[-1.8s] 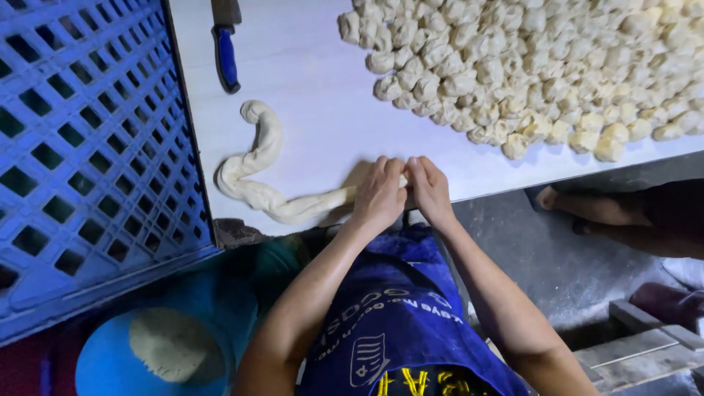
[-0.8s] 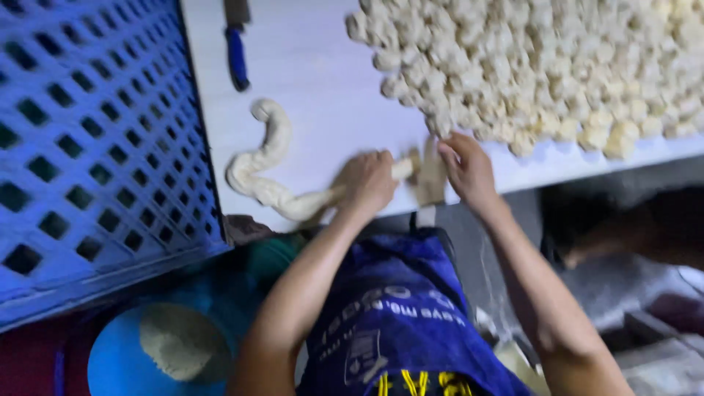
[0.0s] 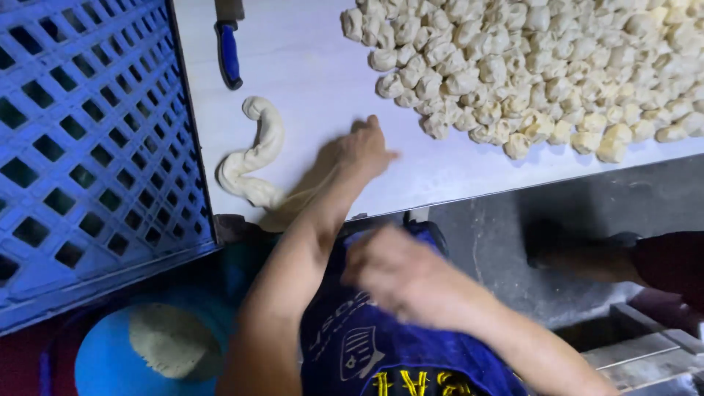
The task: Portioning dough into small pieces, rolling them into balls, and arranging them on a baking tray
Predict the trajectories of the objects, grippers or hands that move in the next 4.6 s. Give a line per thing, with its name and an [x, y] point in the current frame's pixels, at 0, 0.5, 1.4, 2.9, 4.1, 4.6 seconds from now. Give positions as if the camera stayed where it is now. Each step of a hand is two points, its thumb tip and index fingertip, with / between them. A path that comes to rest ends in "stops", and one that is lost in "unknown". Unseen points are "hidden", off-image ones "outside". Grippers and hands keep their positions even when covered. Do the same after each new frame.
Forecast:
long rope of dough: [244, 181] [239, 178] [244, 177] [241, 171] [250, 163] [253, 162]
small dough piece: hidden hidden hidden [326, 112] [352, 99] [352, 99]
left hand: [390, 132]/[378, 139] [366, 193]/[353, 158] [347, 186]/[338, 160] [348, 183]/[326, 156] [318, 180]/[308, 156] [348, 161]/[328, 148]
right hand: [365, 268]/[368, 266] [364, 153]/[365, 160] [345, 151]/[350, 163] [331, 153]/[340, 138] [307, 150]/[315, 161] [312, 227]/[304, 222]

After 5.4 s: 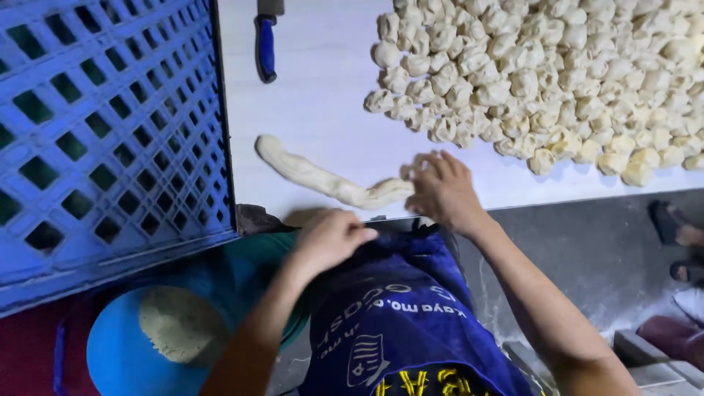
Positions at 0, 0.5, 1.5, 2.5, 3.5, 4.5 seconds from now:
long rope of dough: [333, 185] [344, 188] [330, 192] [318, 180] [313, 181] [340, 150]
left hand: [374, 225]/[358, 227] [425, 198]/[421, 178] [401, 190]/[394, 176] [386, 188]/[382, 176] [370, 184]/[369, 163] [352, 168]/[323, 156]
right hand: [412, 204]/[418, 173] [443, 183]/[440, 166] [431, 151]/[436, 142] [405, 155]/[405, 155] [373, 157]/[373, 165] [354, 171]/[352, 150]

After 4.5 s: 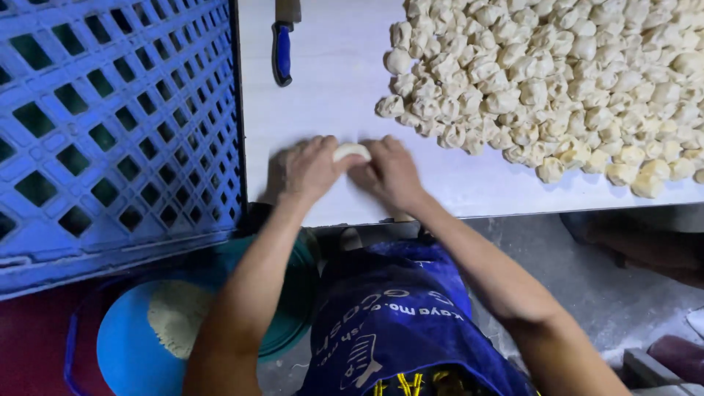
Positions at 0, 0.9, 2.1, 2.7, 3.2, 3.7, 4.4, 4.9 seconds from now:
long rope of dough: [350, 151] [380, 165] [360, 189] [338, 185] [337, 175] [342, 177] [360, 160] [349, 174]
left hand: [362, 168]/[334, 156] [389, 165]/[370, 135] [426, 185]/[424, 174] [390, 185]/[388, 173] [394, 156]/[395, 152] [372, 180]/[366, 165] [375, 162]/[366, 138] [365, 184]/[352, 159]
right hand: [363, 172]/[362, 151] [389, 185]/[386, 153] [429, 165]/[428, 174] [409, 157]/[405, 152] [393, 203]/[390, 209] [381, 153]/[378, 153] [366, 164]/[365, 155] [351, 153]/[357, 160]

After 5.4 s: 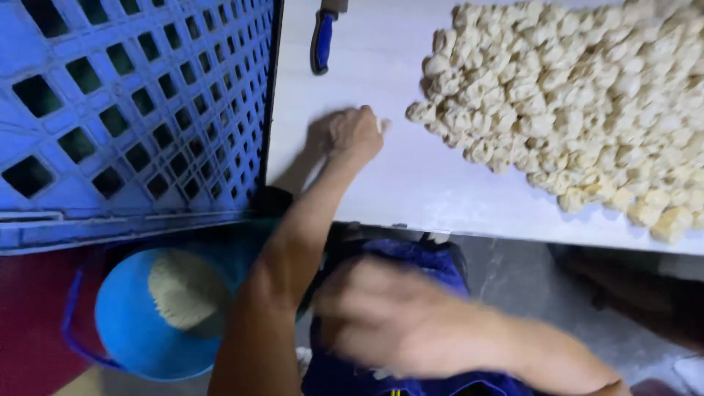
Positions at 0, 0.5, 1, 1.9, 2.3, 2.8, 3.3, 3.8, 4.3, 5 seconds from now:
long rope of dough: [374, 125] [367, 158] [399, 172] [388, 168] [431, 168] [409, 182] [393, 118] [429, 49] hidden hidden
small dough piece: hidden hidden hidden hidden hidden hidden [457, 140] [515, 62] hidden hidden
left hand: [385, 135]/[368, 130] [363, 171]/[355, 153] [404, 179]/[401, 157] [387, 181]/[379, 167] [407, 190]/[393, 148] [417, 185]/[409, 168] [403, 124]/[390, 101] [451, 77]/[428, 42] [485, 199]/[476, 184] [511, 211]/[512, 211]
right hand: [336, 321]/[357, 322] [371, 171]/[377, 147] [406, 145]/[407, 150] [405, 157]/[397, 153] [424, 153]/[415, 160] [410, 159]/[410, 163] [431, 173]/[438, 148] [495, 80]/[515, 43] [483, 221]/[482, 203] [487, 289]/[496, 290]

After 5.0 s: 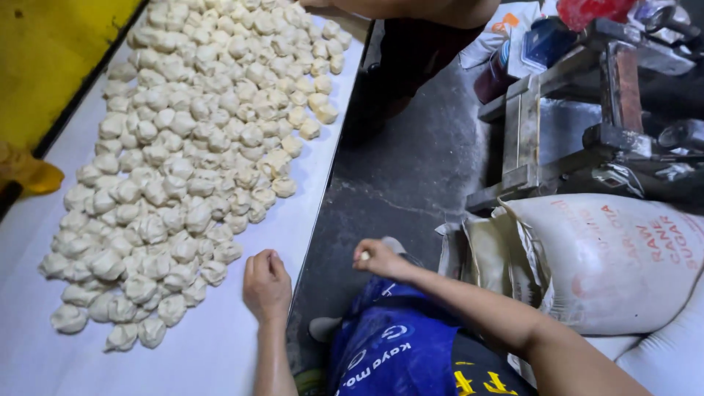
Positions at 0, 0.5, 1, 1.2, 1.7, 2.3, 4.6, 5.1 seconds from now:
bottle of orange drink: [31, 174] [31, 174] [31, 174] [31, 174] [31, 174] [31, 174] hidden outside
left hand: [272, 255]/[273, 253] [261, 247]/[257, 247] [271, 239]/[263, 243] [260, 261]/[257, 273] [266, 249]/[262, 254] [170, 365]/[169, 370] outside outside
right hand: [353, 267]/[356, 258] [408, 252]/[408, 250] [620, 116]/[607, 139] [427, 223]/[431, 223] [326, 299]/[330, 296] [246, 284]/[244, 280] unknown

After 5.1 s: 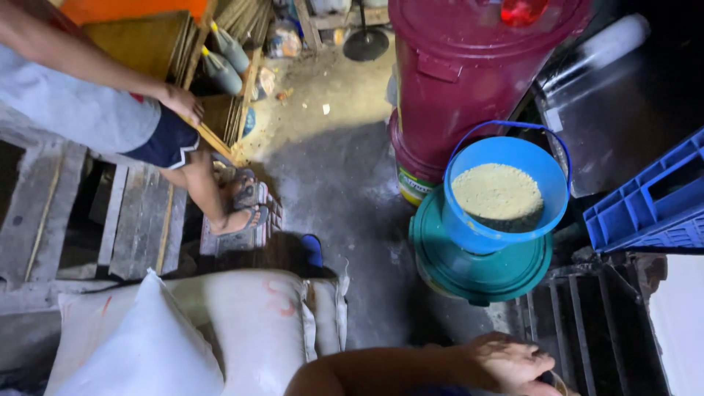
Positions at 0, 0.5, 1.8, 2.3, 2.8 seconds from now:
bottle of orange drink: [553, 385] outside outside outside outside
black bottle cap: [544, 378] hidden hidden outside outside
left hand: [553, 395]/[537, 370] outside outside outside outside

